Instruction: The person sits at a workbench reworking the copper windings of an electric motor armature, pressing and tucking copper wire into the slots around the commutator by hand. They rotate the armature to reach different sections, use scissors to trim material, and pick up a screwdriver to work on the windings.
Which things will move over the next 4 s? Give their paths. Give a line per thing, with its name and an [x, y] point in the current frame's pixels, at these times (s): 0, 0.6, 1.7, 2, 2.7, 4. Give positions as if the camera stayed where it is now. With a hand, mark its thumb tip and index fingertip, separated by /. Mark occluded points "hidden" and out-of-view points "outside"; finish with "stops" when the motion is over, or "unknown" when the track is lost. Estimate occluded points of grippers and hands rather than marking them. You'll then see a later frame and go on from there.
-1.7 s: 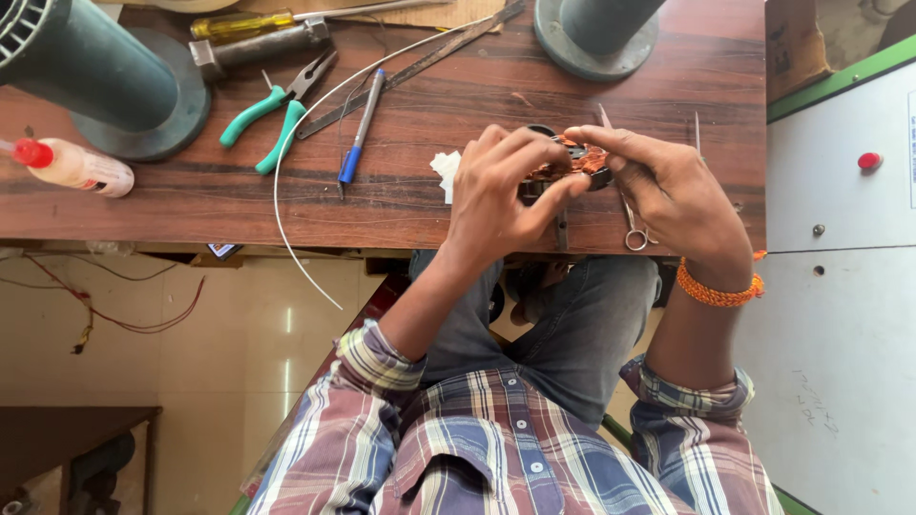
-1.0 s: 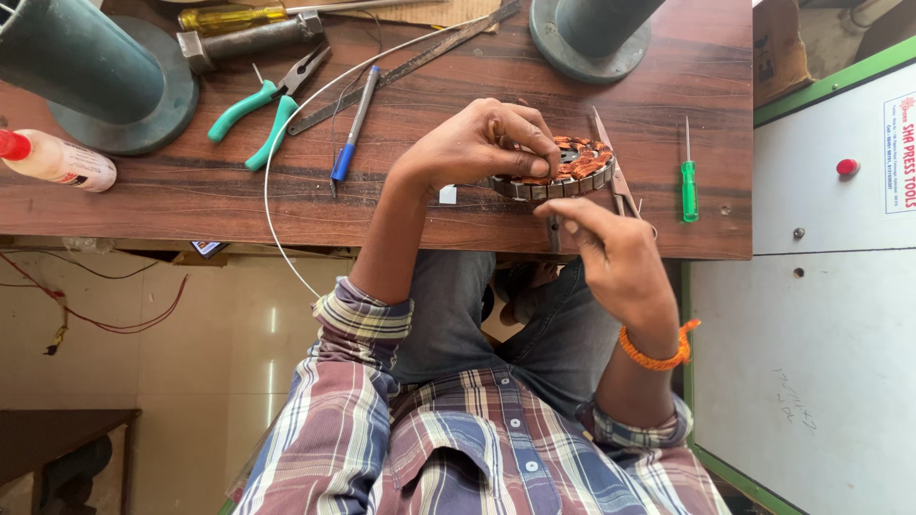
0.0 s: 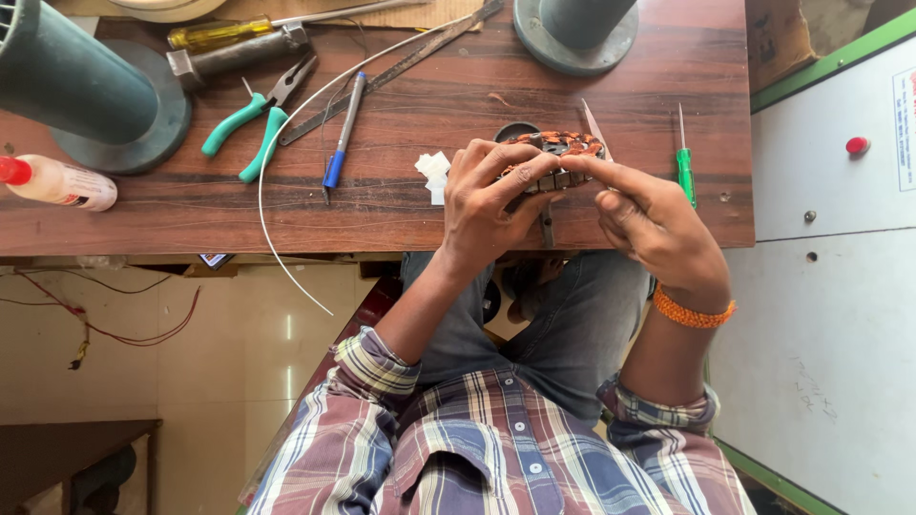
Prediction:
left hand: [552, 194]/[553, 154] [565, 159]/[572, 126] [536, 170]/[544, 160] [539, 168]/[545, 160] [563, 194]/[560, 156] [551, 161]/[559, 130]
right hand: [600, 195]/[571, 162] [583, 162]/[552, 129] [543, 227]/[519, 216] [542, 229]/[519, 225] [587, 224]/[569, 224] [579, 158]/[550, 141]

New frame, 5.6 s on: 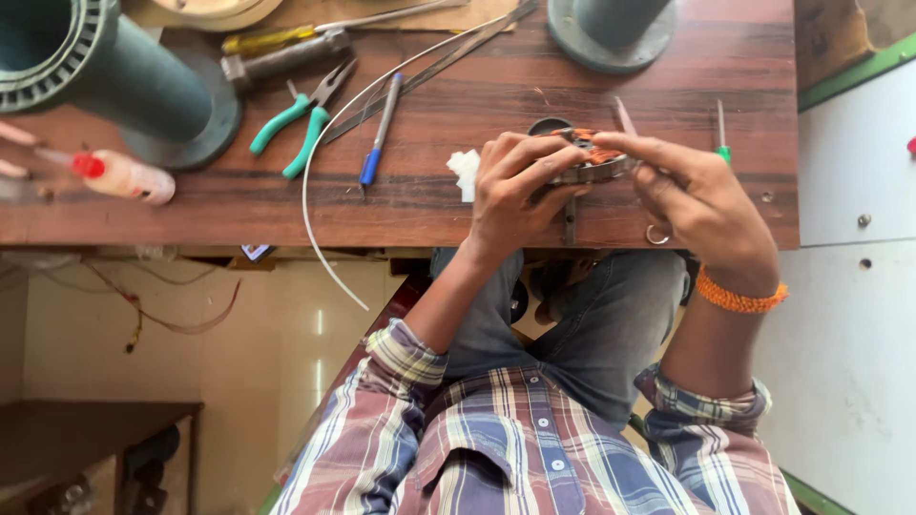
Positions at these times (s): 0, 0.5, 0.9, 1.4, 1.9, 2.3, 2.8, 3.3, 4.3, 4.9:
copper-wound motor armature: [578, 156] [588, 162] [583, 160] [580, 154] [581, 152] [566, 156] [571, 158] [586, 156] [571, 161] [557, 164]
green-handled screwdriver: [723, 149] [723, 149] [723, 149] [723, 149] [723, 149] [723, 149] [723, 149] [723, 149] [729, 156] [635, 322]
left hand: [583, 187]/[580, 150] [598, 187]/[587, 141] [590, 184]/[586, 147] [585, 180]/[577, 147] [594, 138]/[585, 115] [565, 155]/[576, 148] [559, 159]/[570, 147] [545, 176]/[545, 164] [538, 183]/[541, 154] [582, 312]/[599, 296]

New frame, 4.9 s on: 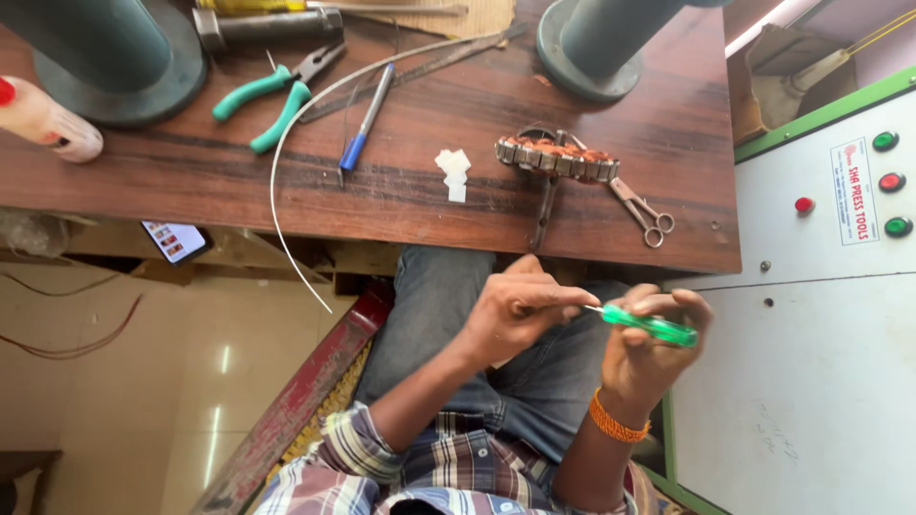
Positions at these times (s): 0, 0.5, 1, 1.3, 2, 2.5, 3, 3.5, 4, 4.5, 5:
copper-wound motor armature: [557, 159] [557, 159] [574, 152] [572, 152] [561, 149] [564, 149] [561, 149] [559, 148] [562, 147] [576, 145] [569, 153]
green-handled screwdriver: [630, 320] [719, 207] [673, 215] [651, 213] [624, 208] [647, 216] [671, 172] [653, 165] [655, 167] [776, 122] [609, 145]
left hand: [574, 313]/[594, 294] [564, 192]/[577, 122] [571, 185]/[575, 140] [570, 181]/[571, 139] [562, 179]/[556, 138] [566, 180]/[563, 140] [565, 181]/[566, 137] [564, 182]/[573, 140] [565, 182]/[576, 138] [572, 184]/[581, 134] [530, 158]/[530, 135]
right hand: [618, 329]/[655, 296] [660, 203]/[719, 179] [625, 191]/[682, 177] [605, 190]/[647, 179] [576, 184]/[593, 180] [593, 182]/[614, 183] [612, 162]/[630, 156] [599, 153]/[604, 143] [603, 154]/[609, 144] [693, 130]/[709, 116] [626, 185]/[630, 172]

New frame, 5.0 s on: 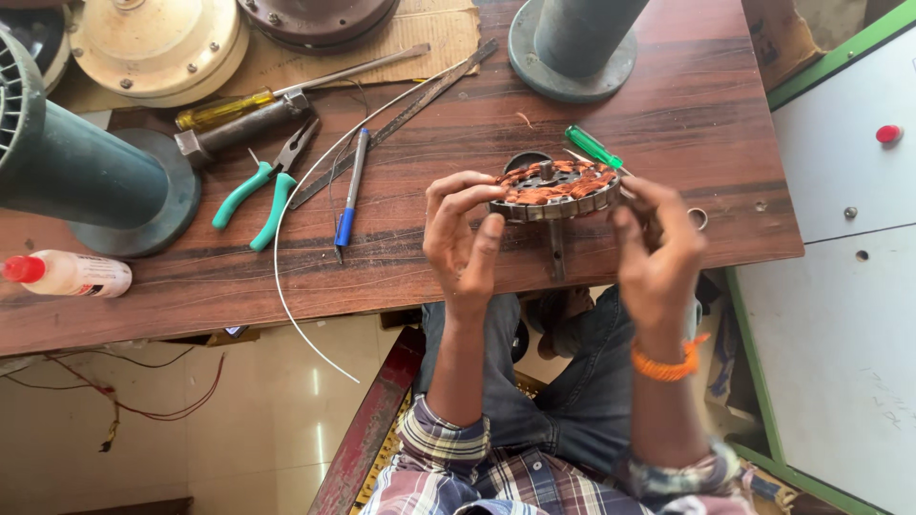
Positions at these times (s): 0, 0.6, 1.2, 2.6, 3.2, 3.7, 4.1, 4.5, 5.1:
left hand: [506, 215]/[502, 189] [561, 222]/[549, 185] [558, 226]/[544, 187] [548, 180]/[557, 170] [558, 228]/[558, 188] [564, 231]/[554, 189] [568, 229]/[559, 190] [566, 225]/[555, 187] [550, 187]/[566, 179]
right hand: [630, 204]/[632, 188] [599, 253]/[587, 255] [611, 193]/[572, 153] [569, 275]/[542, 262] [633, 257]/[596, 213] [626, 293]/[602, 293] [658, 252]/[613, 200] [604, 196]/[560, 157] [582, 227]/[558, 224]

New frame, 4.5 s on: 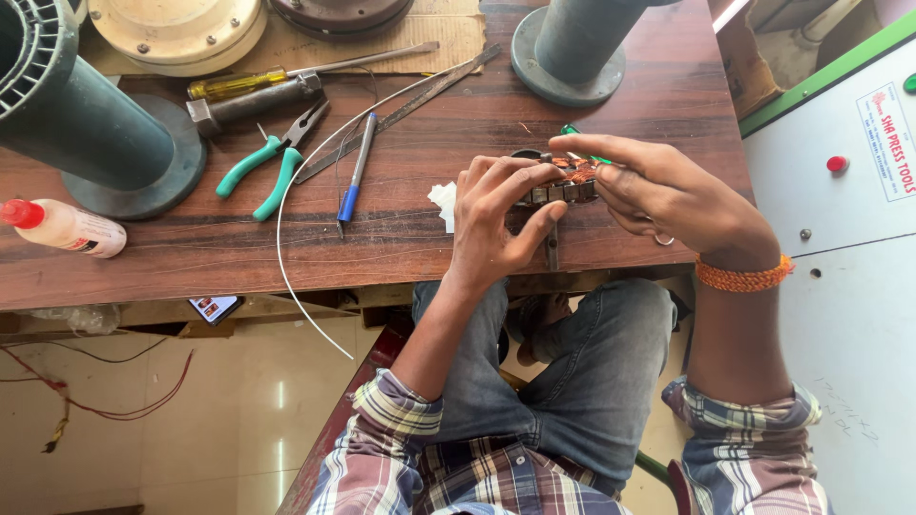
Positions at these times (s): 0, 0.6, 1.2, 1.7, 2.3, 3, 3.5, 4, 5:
left hand: [565, 203]/[557, 166] [551, 169]/[565, 163] [580, 215]/[576, 168] [574, 209]/[568, 169] [577, 167]/[570, 128] [560, 177]/[568, 165] [576, 205]/[572, 167] [574, 199]/[560, 165] [541, 170]/[552, 174]
right hand: [602, 172]/[562, 139] [580, 202]/[557, 200] [603, 263]/[582, 259] [634, 213]/[592, 178] [599, 154]/[565, 139] [559, 250]/[543, 261] [650, 243]/[612, 215] [607, 173]/[570, 139] [546, 254]/[532, 254]

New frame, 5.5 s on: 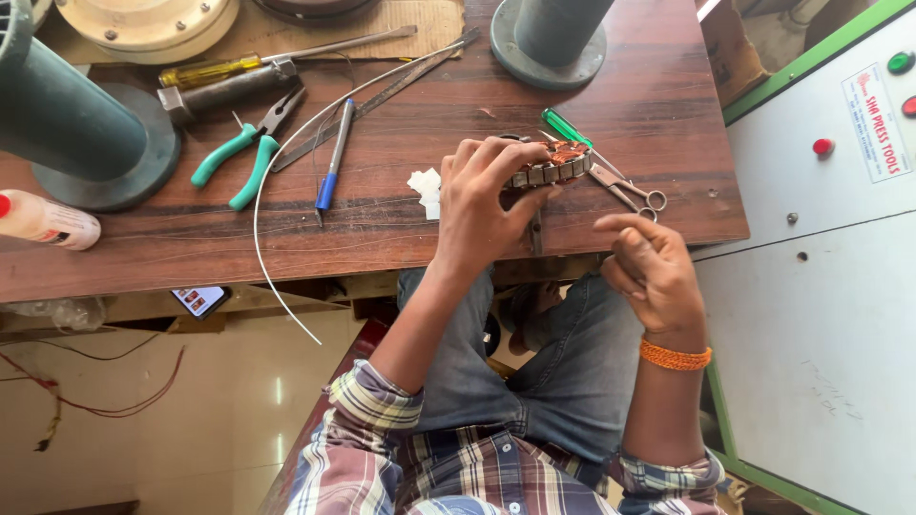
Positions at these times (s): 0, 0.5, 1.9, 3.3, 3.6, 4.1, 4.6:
left hand: [558, 190]/[546, 149] [553, 190]/[541, 147] [531, 164]/[539, 147] [556, 150]/[542, 117] [534, 157]/[545, 148] [532, 170]/[542, 159] [540, 164]/[550, 160]
right hand: [625, 232]/[596, 229] [600, 162]/[564, 139] [546, 245]/[528, 247] [573, 146]/[542, 134] [566, 174]/[548, 183] [529, 213]/[512, 217] [528, 218]/[507, 229]

